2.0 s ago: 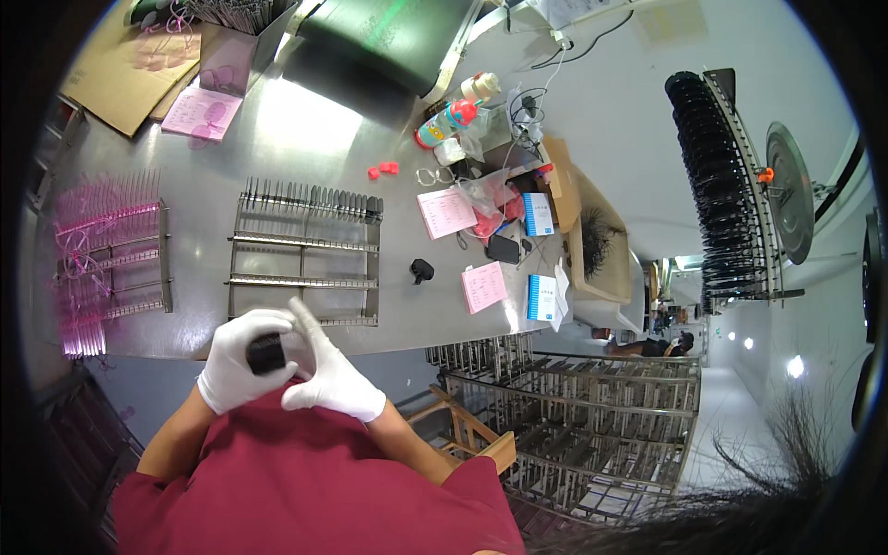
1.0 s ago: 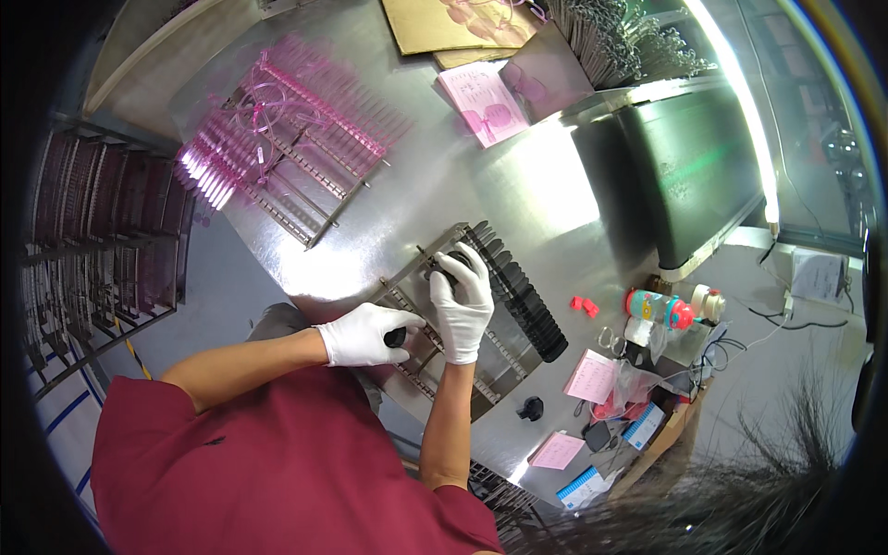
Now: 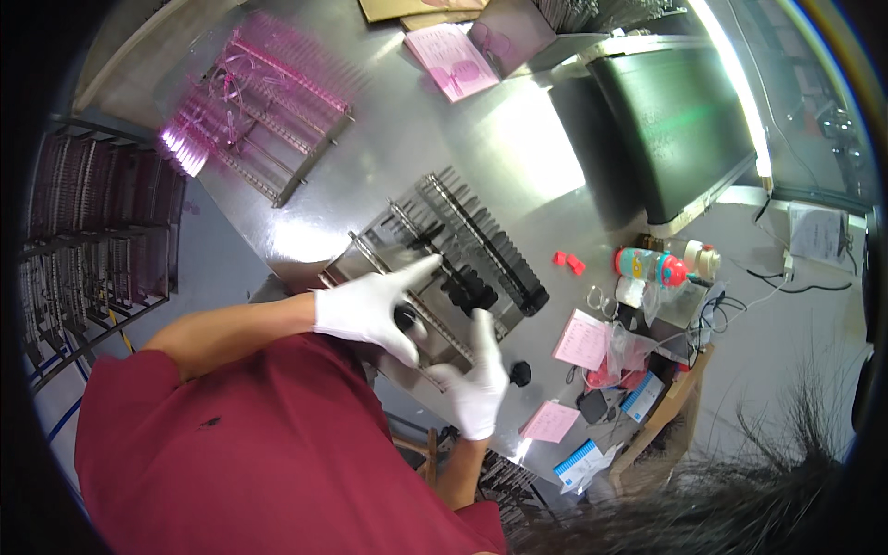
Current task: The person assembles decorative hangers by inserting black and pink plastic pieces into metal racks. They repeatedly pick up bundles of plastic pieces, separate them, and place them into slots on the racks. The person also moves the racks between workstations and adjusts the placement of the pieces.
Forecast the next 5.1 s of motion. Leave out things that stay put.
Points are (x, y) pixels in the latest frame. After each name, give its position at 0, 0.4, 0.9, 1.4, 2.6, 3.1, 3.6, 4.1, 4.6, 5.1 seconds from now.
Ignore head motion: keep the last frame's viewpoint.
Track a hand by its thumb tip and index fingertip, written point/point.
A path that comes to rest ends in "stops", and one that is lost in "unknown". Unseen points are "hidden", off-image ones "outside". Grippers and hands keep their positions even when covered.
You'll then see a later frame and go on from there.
metal rack with black lenses: (430, 275) (430, 275) (430, 275) (430, 275) (430, 275) (430, 275) (444, 303) (477, 338) (486, 339) (490, 336)
small stack of black lenses: (405, 318) (514, 331) (490, 317) (499, 326) (492, 319) hidden hidden hidden hidden hidden
thin metal rod: hidden hidden hidden hidden hidden outside outside (398, 174) (385, 211) (465, 308)
left hand: (405, 355)/(431, 261) (421, 294)/(466, 240) (427, 304)/(473, 294) (457, 308)/(490, 311) (413, 275)/(449, 275) (554, 18)/(529, 2) outside (369, 73)/(372, 80) (334, 132)/(333, 137) (421, 243)/(417, 244)
right hand: (436, 354)/(468, 319) (503, 345)/(522, 323) (477, 328)/(509, 302) (490, 346)/(521, 319) (478, 330)/(512, 300) (460, 339)/(499, 314) (414, 375)/(426, 395) (467, 401)/(478, 425) (488, 401)/(500, 426) (489, 414)/(509, 424)

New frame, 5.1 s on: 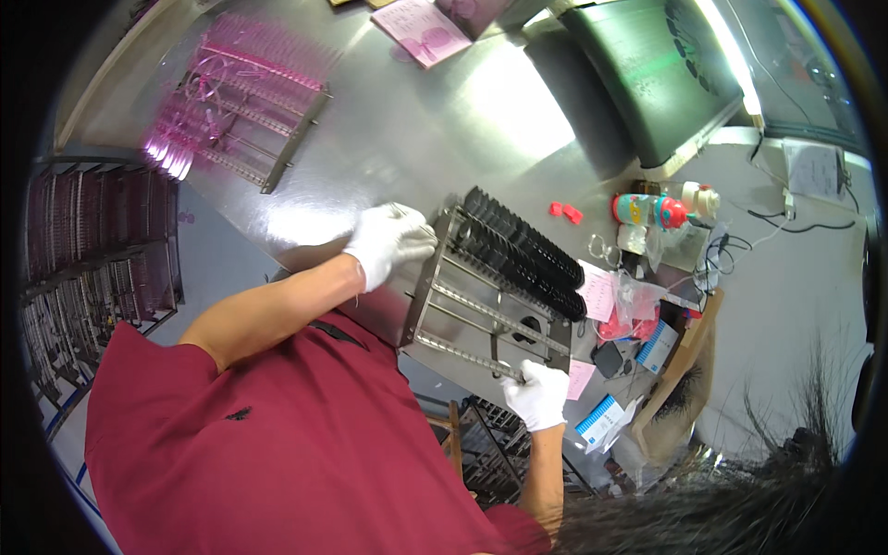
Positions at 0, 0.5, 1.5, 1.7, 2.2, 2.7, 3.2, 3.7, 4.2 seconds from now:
metal rack with black lenses: (494, 294) (429, 238) (453, 246) stops
pink lenses on plastic sprues: (211, 83) (211, 83) outside outside outside (94, 96) hidden hidden (37, 228)
stack of pink lenses: hidden hidden hidden hidden hidden hidden (128, 276) (188, 230) (140, 137)
left hand: (412, 208)/(409, 209) (377, 165)/(371, 173) (158, 125)/(183, 118) (123, 116)/(139, 106) (168, 64)/(197, 55) (144, 110)/(165, 49) unknown
right hand: (503, 375)/(524, 383) (422, 310)/(438, 304) (355, 10)/(364, 12) outside (347, 18)/outside (259, 186)/(274, 174) (118, 249)/(122, 245) (145, 239)/(167, 201) (110, 228)/(124, 171)

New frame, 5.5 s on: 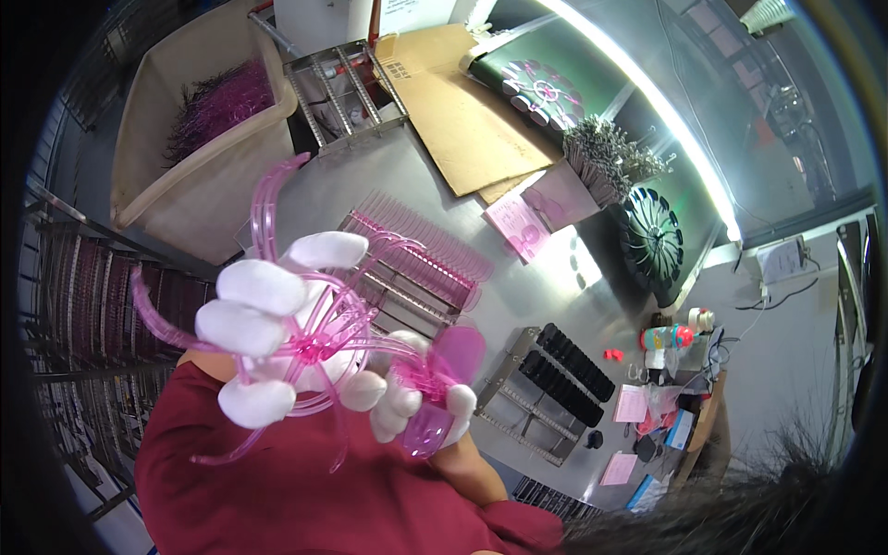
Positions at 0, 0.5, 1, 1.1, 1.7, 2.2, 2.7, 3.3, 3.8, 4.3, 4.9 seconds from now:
metal rack with pink lenses: (405, 271) (405, 271) (405, 271) (405, 271) (405, 271) (405, 271) (385, 279) (387, 282) (389, 282) (396, 284) (396, 284)
stack of pink lenses: (447, 372) (446, 371) (445, 370) (445, 359) (450, 373) (379, 341) (388, 345) (390, 344) (386, 350) (395, 347) hidden
small stack of pink lenses: hidden hidden hidden hidden (385, 339) (276, 293) (286, 288) (286, 287) (287, 285) (267, 249) (457, 357)
left hand: (370, 367)/(292, 394) (406, 408)/(429, 305) (444, 411)/(463, 375) (444, 400)/(460, 353) (386, 365)/(405, 344) (289, 283)/(288, 284) (298, 278)/(300, 279) (297, 277)/(301, 279) (297, 277)/(300, 278) (298, 272)/(281, 253) (400, 363)/(423, 300)
right hand: (457, 390)/(392, 339) (390, 387)/(386, 346) (455, 395)/(477, 348) (430, 405)/(461, 348) (417, 400)/(438, 361) (362, 357)/(370, 330) (380, 359)/(393, 327) (378, 357)/(390, 330) (371, 360)/(383, 332) (393, 374)/(411, 333) (436, 381)/(451, 350)

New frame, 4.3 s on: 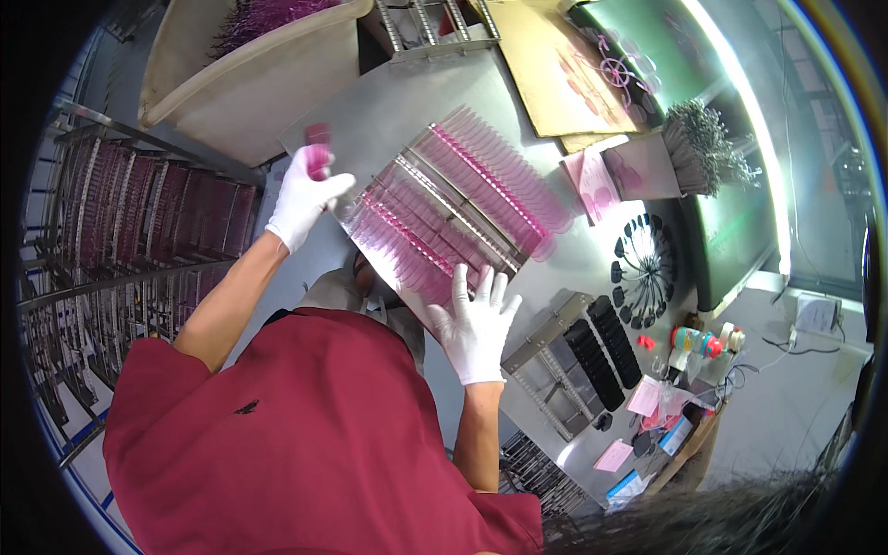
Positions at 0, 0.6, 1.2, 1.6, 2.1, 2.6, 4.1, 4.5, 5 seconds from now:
metal rack with pink lenses: (447, 211) (447, 211) (447, 211) (447, 211) (447, 211) (450, 229) (514, 212) (515, 209) (448, 238)
thin metal rod: hidden hidden hidden hidden (672, 145) (718, 114) (383, 176) (371, 176) hidden
small stack of pink lenses: (318, 153) (509, 310) (494, 304) hidden hidden hidden hidden hidden hidden
left hand: (350, 182)/(333, 159) (450, 306)/(494, 241) (424, 313)/(475, 291) (380, 272)/(425, 246) (656, 165)/(664, 146) (722, 98)/(724, 98) (330, 138)/(336, 140) (328, 142)/(333, 142) (354, 201)/(360, 204)
right hand: (435, 313)/(466, 272) (481, 330)/(505, 300) (465, 329)/(495, 292) (441, 308)/(462, 265) (459, 307)/(479, 275) (465, 308)/(491, 299) (563, 282)/(557, 296) (561, 286)/(557, 288) (469, 318)/(475, 330)

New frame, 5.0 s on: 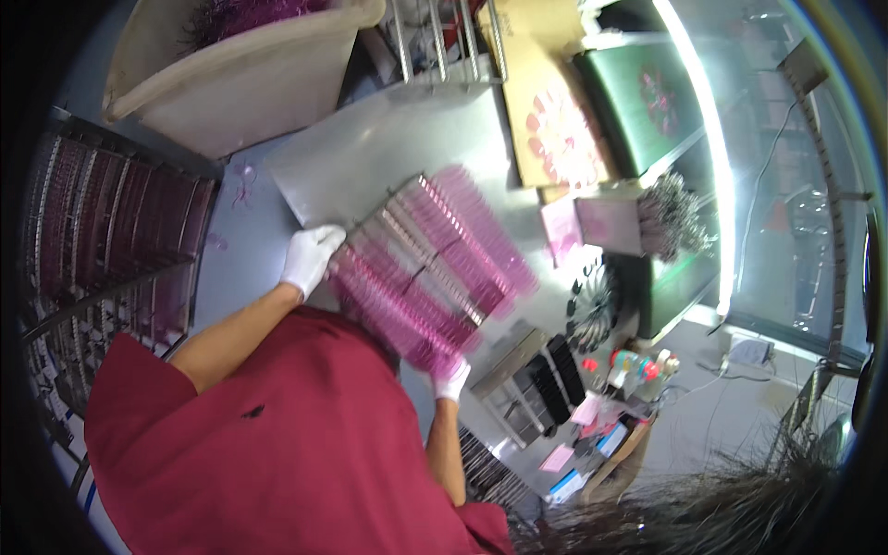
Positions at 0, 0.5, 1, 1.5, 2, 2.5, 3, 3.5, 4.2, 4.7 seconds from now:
metal rack with pink lenses: (423, 271) (424, 260) (425, 266) (236, 291) hidden hidden hidden hidden hidden hidden
empty metal rack: hidden hidden hidden hidden hidden hidden (72, 361) (71, 257) (404, 229) (371, 276)
pink lenses on plastic sprues: (562, 136) (562, 136) (562, 136) (562, 136) (562, 136) (562, 136) (562, 136) (562, 136) (554, 134) (639, 109)
left hand: (339, 234)/(343, 236) (331, 235)/(329, 210) (337, 263)/(331, 255) (205, 354)/(215, 356) (176, 388)/(178, 387) (137, 349)/(144, 346) (101, 322)/(92, 303) (100, 255)/(97, 203) (356, 260)/(354, 249) (267, 300)/(266, 309)
right hand: (436, 343)/(440, 353) (453, 360)/(436, 369) (437, 341)/(420, 335) (244, 273)/(197, 227) unknown

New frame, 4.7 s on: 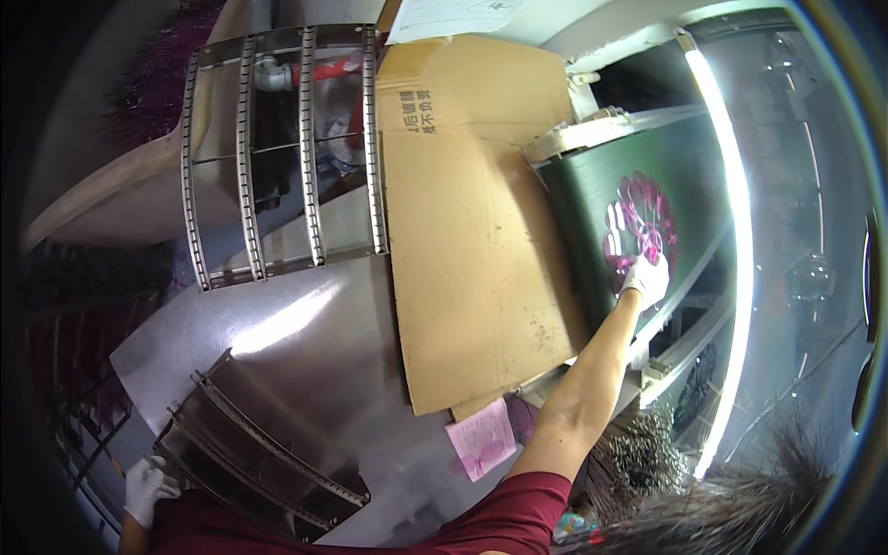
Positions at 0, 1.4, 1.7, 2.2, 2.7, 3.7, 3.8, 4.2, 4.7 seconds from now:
pink lenses on plastic sprues: (638, 236) outside hidden hidden hidden hidden hidden hidden hidden
left hand: (158, 467)/(162, 468) outside unknown
right hand: (644, 258)/(653, 254) outside outside outside unknown

